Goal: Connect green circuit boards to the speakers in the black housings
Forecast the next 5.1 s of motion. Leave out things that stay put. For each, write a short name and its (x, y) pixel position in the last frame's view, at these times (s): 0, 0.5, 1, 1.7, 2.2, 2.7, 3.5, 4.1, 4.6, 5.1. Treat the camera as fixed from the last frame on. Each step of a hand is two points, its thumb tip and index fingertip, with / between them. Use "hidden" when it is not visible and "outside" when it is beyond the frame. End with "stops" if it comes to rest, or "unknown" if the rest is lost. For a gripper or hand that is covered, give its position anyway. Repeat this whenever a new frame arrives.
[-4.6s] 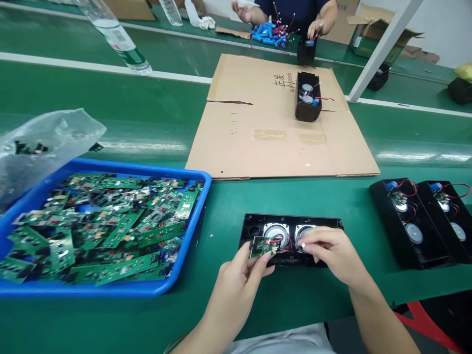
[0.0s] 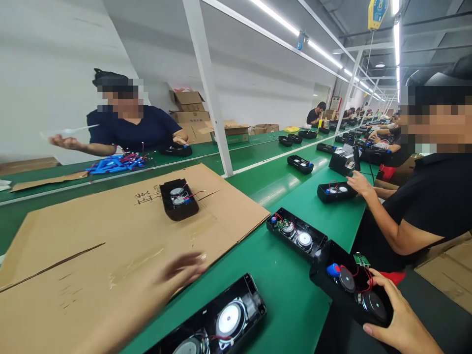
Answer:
black speaker housing: (351, 285) hidden hidden (287, 230) (159, 317) stops
black speaker housing: (296, 234) (305, 215) (312, 200) (307, 196) stops

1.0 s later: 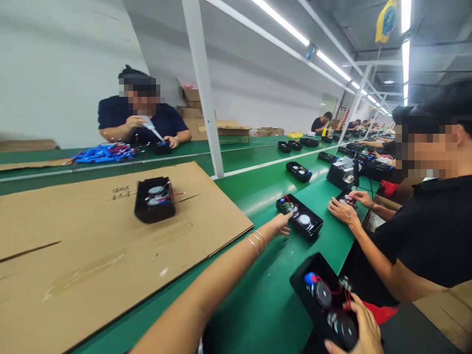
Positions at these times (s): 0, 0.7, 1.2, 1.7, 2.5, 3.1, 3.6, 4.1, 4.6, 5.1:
black speaker housing: hidden (263, 252) (240, 259) stops

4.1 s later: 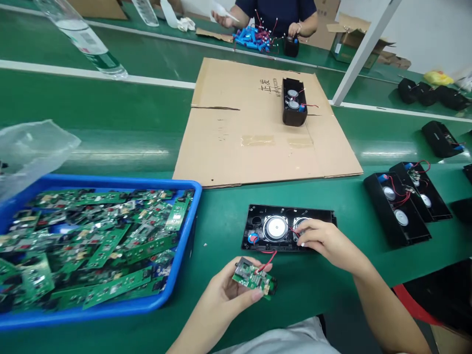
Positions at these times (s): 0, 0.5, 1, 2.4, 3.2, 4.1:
green circuit board: (254, 278) (272, 241) (274, 244) (272, 236) (274, 234) (276, 237)
left hand: (265, 281)/(257, 266) (278, 243)/(277, 231) (279, 247)/(280, 234) (279, 239)/(274, 234) (282, 238)/(278, 230) (284, 241)/(286, 232)
right hand: (304, 240)/(297, 248) (291, 235)/(289, 243) (289, 236)/(289, 246) (299, 205)/(297, 208) (294, 234)/(286, 238) (292, 233)/(291, 245)

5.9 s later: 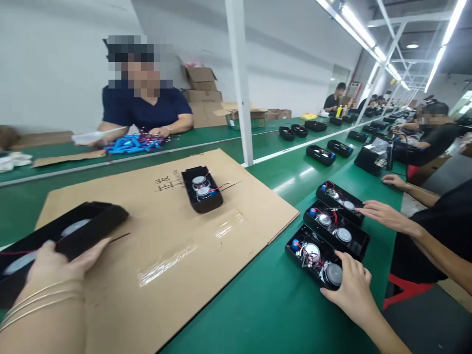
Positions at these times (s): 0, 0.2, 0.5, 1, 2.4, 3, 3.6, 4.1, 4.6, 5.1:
black speaker housing: (317, 262) (317, 255) (323, 256) stops
black speaker housing: hidden (66, 245) (36, 311) outside outside stops
green circuit board: (306, 256) (308, 250) (316, 250) hidden hidden hidden hidden hidden hidden hidden
right hand: (328, 283)/(335, 254) (325, 276)/(334, 248) (318, 283)/(327, 256) outside outside outside unknown

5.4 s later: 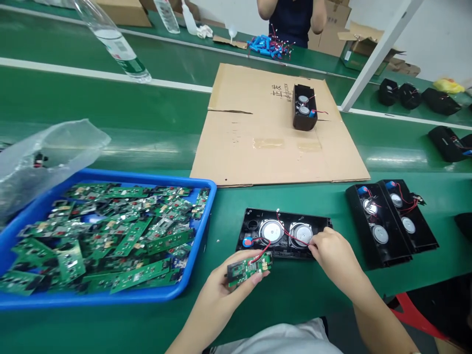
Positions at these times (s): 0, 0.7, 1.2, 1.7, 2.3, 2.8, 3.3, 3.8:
green circuit board: (249, 269) (262, 249) (264, 246) (267, 248) (259, 249) (264, 246) (270, 245) (270, 245)
left hand: (264, 272)/(260, 256) (274, 249)/(271, 237) (274, 247)/(278, 236) (274, 247)/(281, 239) (268, 249)/(271, 237) (273, 244)/(274, 245) (277, 246)/(279, 251) (276, 245)/(281, 247)
right hand: (310, 244)/(315, 257) (284, 237)/(284, 235) (281, 240)/(279, 245) (280, 242)/(282, 248) (280, 215)/(274, 209) (289, 249)/(290, 255) (285, 243)/(284, 251) (282, 241)/(283, 250)

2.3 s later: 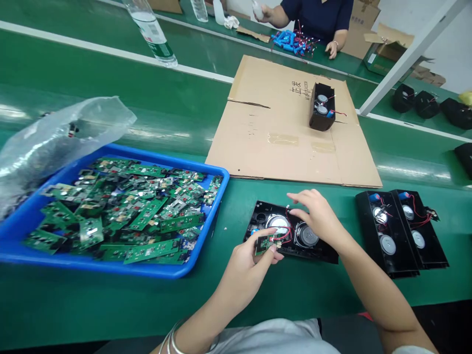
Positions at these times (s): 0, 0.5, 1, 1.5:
green circuit board: (267, 243) (272, 240) (278, 241) (277, 241)
left hand: (277, 244)/(280, 233) (281, 240)/(282, 241) (285, 242)/(286, 247) (284, 241)/(288, 244)
right hand: (289, 213)/(284, 205) (297, 247)/(297, 253) (293, 241)/(291, 248) (290, 238)/(290, 248)

